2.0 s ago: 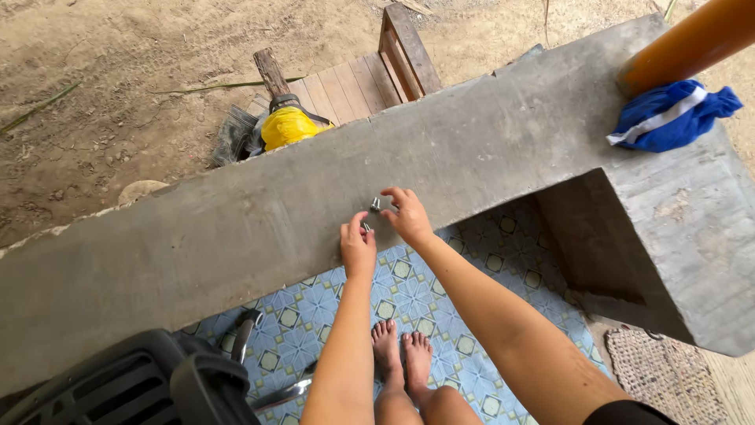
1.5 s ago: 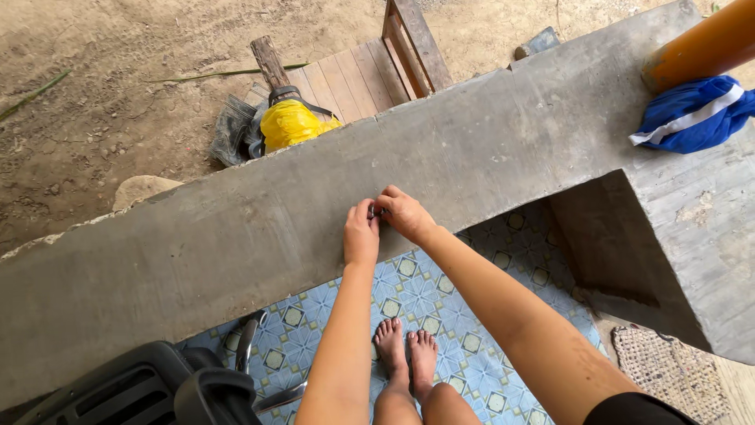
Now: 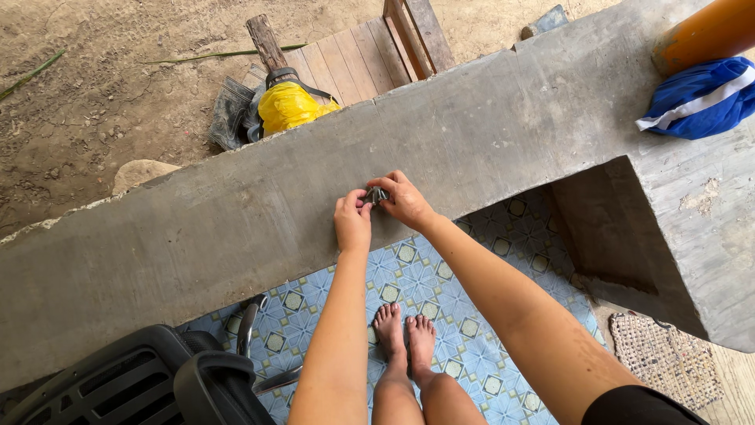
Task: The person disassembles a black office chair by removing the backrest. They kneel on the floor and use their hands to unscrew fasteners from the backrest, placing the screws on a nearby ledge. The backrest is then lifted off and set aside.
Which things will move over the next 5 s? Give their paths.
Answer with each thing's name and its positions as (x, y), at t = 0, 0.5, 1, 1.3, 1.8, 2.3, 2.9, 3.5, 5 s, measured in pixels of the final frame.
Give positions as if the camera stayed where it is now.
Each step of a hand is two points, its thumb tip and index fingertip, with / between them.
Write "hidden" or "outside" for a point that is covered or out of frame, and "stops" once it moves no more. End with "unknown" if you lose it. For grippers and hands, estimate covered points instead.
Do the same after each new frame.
black slatted chair backrest: (106, 384) (106, 384) (106, 384) (106, 384) (106, 384) (106, 384) (106, 384) (106, 384) (25, 398)
left hand: (368, 204)/(363, 192) (367, 205)/(363, 198) (367, 211)/(361, 191) (369, 211)/(361, 192) (338, 258)/(326, 242) (259, 314)/(243, 304) outside outside outside
right hand: (384, 203)/(369, 184) (384, 205)/(367, 184) (393, 206)/(387, 181) (398, 214)/(394, 190) (381, 233)/(381, 215) (299, 301)/(293, 287) (196, 378)/(202, 353) (257, 409)/(290, 377) (227, 413)/(256, 377)

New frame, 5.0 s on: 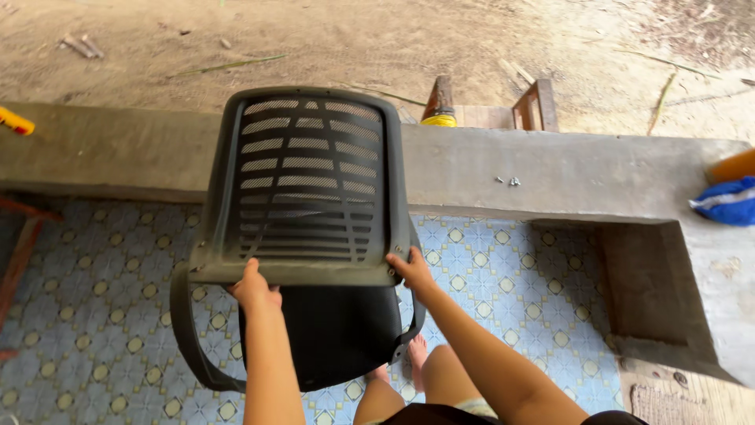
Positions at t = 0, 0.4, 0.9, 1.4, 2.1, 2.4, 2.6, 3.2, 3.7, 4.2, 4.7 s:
black slatted chair backrest: (307, 183) (390, 139) (403, 149) (403, 151) (412, 143) (415, 142) (402, 139) stops
black office chair with armrests: (324, 331) (324, 331) (324, 331) (324, 331) (324, 331) (324, 331) (324, 331) (324, 331) (283, 286) (288, 298) (288, 305)
left hand: (254, 260)/(235, 270) (350, 191)/(334, 202) (371, 196)/(359, 207) (367, 199)/(355, 216) (385, 201)/(347, 213) (392, 206)/(358, 204) (391, 236)/(372, 218) (394, 308)/(371, 290) (360, 371)/(348, 350) (368, 387)/(355, 366) (388, 380)/(371, 355)
right hand: (388, 253)/(398, 250) (461, 194)/(470, 196) (465, 196)/(476, 207) (463, 200)/(471, 211) (467, 202)/(474, 211) (469, 202)/(478, 209) (481, 197)/(497, 200) (401, 259)/(405, 252) (369, 317)/(392, 310) (378, 333)/(402, 324) (384, 322)/(385, 329)

